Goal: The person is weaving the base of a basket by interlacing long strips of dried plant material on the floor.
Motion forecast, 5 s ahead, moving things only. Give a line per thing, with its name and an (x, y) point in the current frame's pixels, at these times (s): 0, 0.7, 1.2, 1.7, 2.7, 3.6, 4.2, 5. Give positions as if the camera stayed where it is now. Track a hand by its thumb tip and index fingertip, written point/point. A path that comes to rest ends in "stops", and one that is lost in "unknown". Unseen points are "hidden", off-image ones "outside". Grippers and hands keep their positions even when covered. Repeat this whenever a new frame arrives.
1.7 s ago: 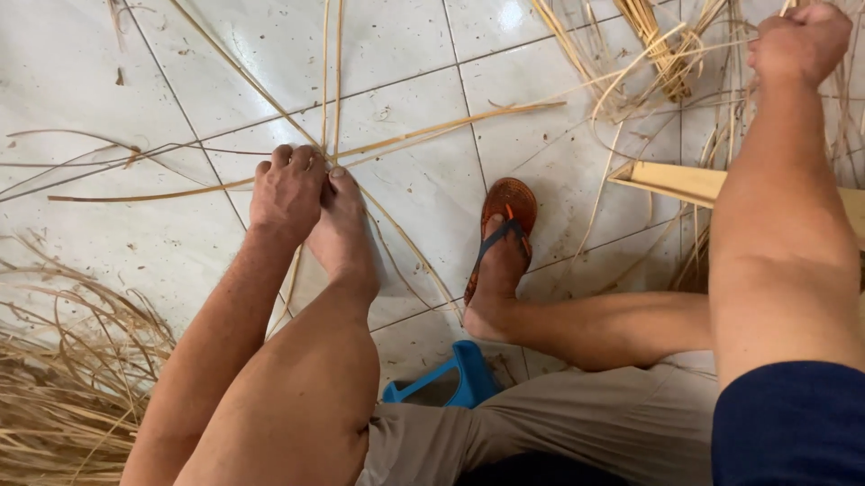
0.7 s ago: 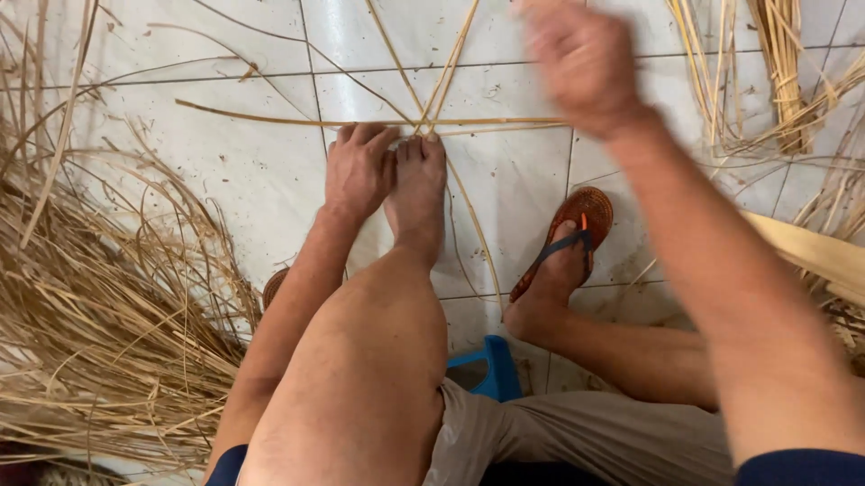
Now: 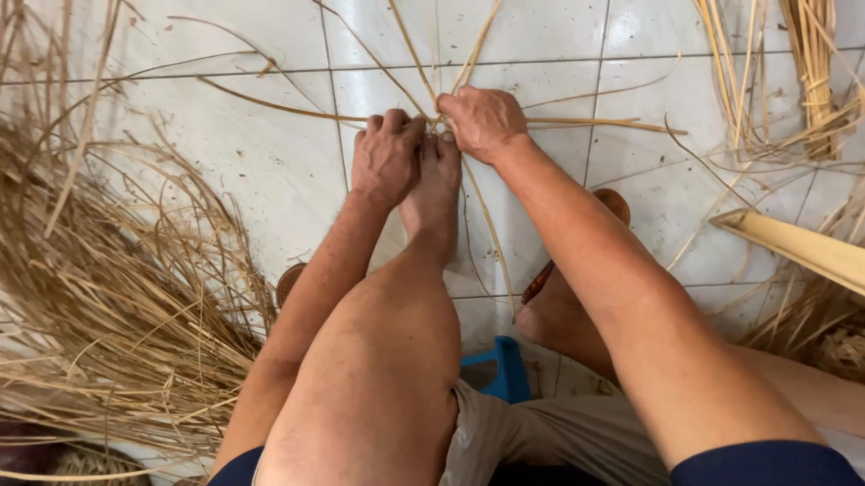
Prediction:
woven star-shaped basket base: (435, 121) (438, 82) (436, 43) outside (437, 137) stops
long dried plant strip: (524, 108) hidden hidden hidden (501, 78) (501, 100) (538, 87) (491, 85)
left hand: (424, 141)/(418, 133) (422, 118)/(415, 82) unknown
right hand: (449, 116)/(449, 114) (442, 69)/(455, 57) unknown

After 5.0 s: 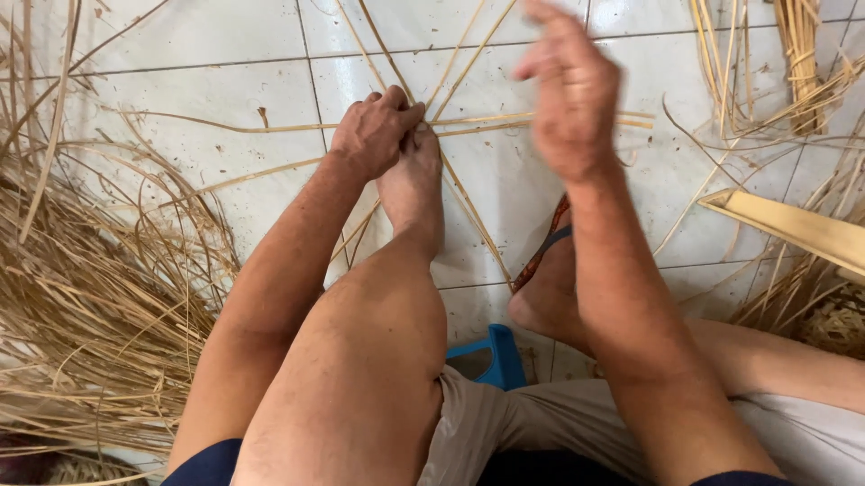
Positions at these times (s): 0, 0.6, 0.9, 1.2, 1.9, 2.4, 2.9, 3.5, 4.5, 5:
long dried plant strip: (473, 65) (439, 65) (501, 53) (485, 87) (453, 98) (437, 61) (454, 38) (431, 66) (421, 109) (422, 111)
left hand: (404, 132)/(415, 117) (400, 123)/(413, 98) (395, 119)/(410, 103) (399, 124)/(412, 108) (389, 121)/(401, 86) (391, 90)/(384, 38) (401, 42)/(357, 1) (383, 78)/(393, 88) (401, 121)/(409, 107) (401, 118)/(408, 108)
right hand: (545, 46)/(525, 11) (457, 82)/(450, 83) (500, 60)/(497, 62) (487, 99)/(481, 95) (463, 106)/(455, 107) (441, 79)/(430, 72) (450, 43)/(449, 31) (435, 75)/(433, 71) (448, 110)/(431, 109) (453, 112)/(432, 109)

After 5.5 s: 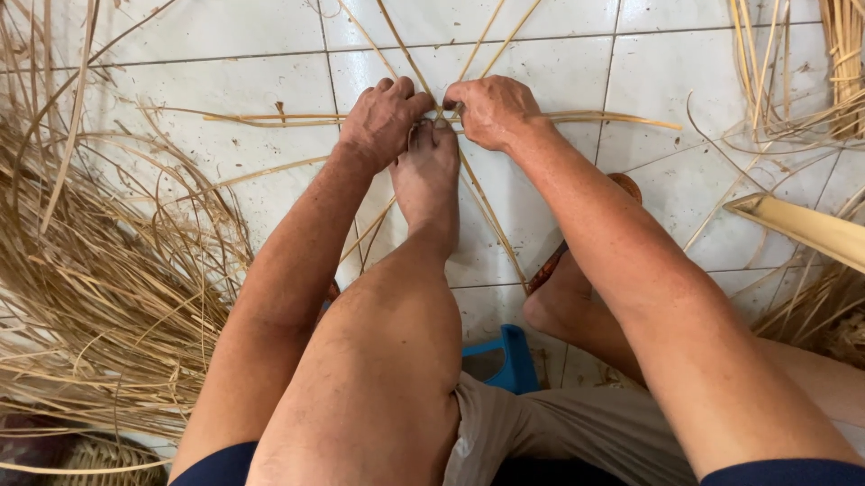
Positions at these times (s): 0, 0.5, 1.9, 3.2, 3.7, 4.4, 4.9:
long dried plant strip: hidden hidden hidden (844, 64) hidden hidden (545, 73)
left hand: (412, 116)/(425, 106) (428, 117)/(424, 113) (447, 134)/(437, 119) (428, 144)/(437, 108) (424, 135)/(432, 116) (406, 142)/(417, 128) (398, 128)/(403, 117)
right hand: (475, 107)/(451, 107) (474, 108)/(449, 107) (462, 127)/(448, 110) (832, 81)/(836, 77) unknown

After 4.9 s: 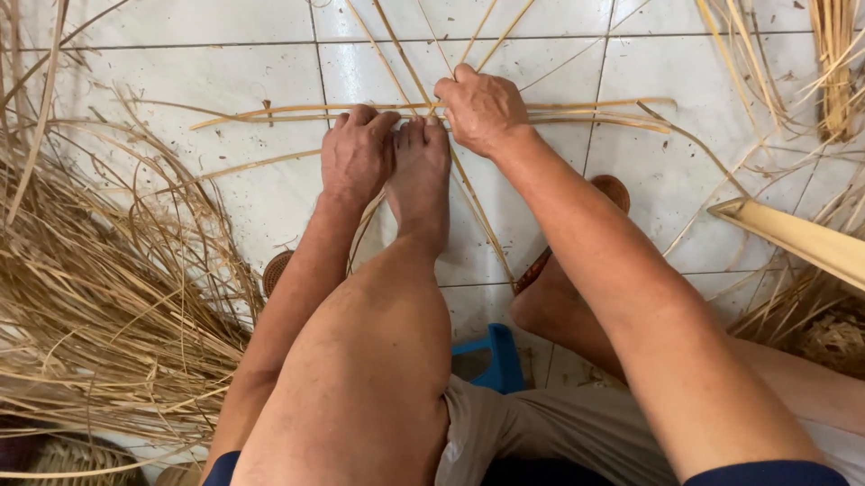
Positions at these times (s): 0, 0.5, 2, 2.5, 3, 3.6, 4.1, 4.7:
woven star-shaped basket base: (427, 115) (424, 114) outside (419, 98) (417, 121) (417, 134) (430, 125) (430, 122)
long dried plant strip: (541, 78) (528, 62) hidden (485, 51) (500, 100) (493, 118) (509, 111) (477, 119)
left hand: (392, 129)/(397, 119) (388, 117)/(385, 120) (367, 3)/outside (387, 64)/(398, 50) (392, 107)/(400, 90) (390, 126)/(394, 110) (404, 121)/(403, 108) (481, 124)/(479, 110)

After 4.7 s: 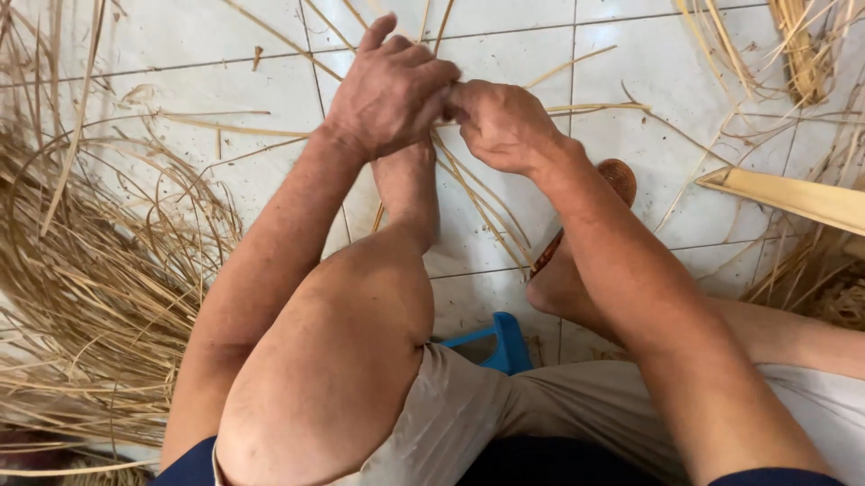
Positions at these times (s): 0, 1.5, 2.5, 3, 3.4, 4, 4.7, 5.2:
woven star-shaped basket base: (422, 116) (422, 116) (422, 116) (422, 116) (414, 113) (414, 115) (413, 108) (407, 95)
long dried plant strip: (450, 89) (481, 67) (406, 43) (444, 1) (438, 80) (421, 103) (409, 96) (398, 88)
left hand: (452, 88)/(451, 79) (374, 88)/(376, 93) (386, 53)/(389, 36) (378, 32)/(372, 28) (395, 63)/(385, 63) (396, 84)/(386, 89) (400, 86)/(389, 97) (391, 92)/(388, 88)
right hand: (468, 115)/(453, 118) (591, 62)/(589, 65) (433, 47)/(410, 63) (454, 16)/(450, 19) (449, 97)/(445, 96) (427, 110)/(436, 116) (453, 53)/(451, 52) (417, 61)/(404, 55)

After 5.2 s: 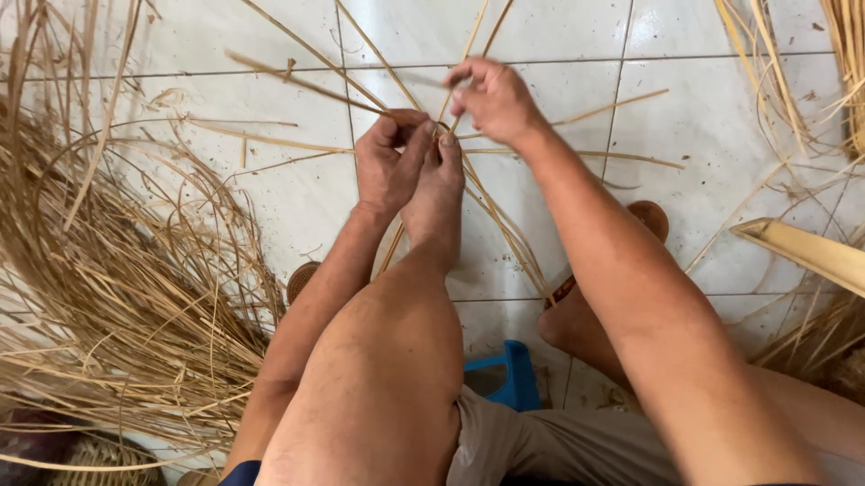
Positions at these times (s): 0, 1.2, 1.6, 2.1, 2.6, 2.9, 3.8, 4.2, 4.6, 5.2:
long dried plant strip: (435, 123) (447, 125) (447, 124) (445, 124) (436, 111) (437, 83) (439, 117) (443, 122) stops
left hand: (428, 127)/(424, 123) (431, 136)/(440, 125) (417, 134)/(436, 125) (425, 133)/(438, 126) (392, 117)/(418, 107) (398, 95)/(412, 88) (403, 127)/(425, 116) (425, 133)/(435, 126) (430, 135)/(433, 135) (428, 139)/(439, 131)
right hand: (456, 93)/(443, 85) (477, 126)/(457, 127) (476, 127)/(455, 126) (481, 129)/(454, 126) (487, 113)/(456, 113) (493, 75)/(476, 82) (479, 126)/(449, 121) (481, 132)/(464, 138) (477, 134)/(447, 129) (462, 160)/(441, 121)

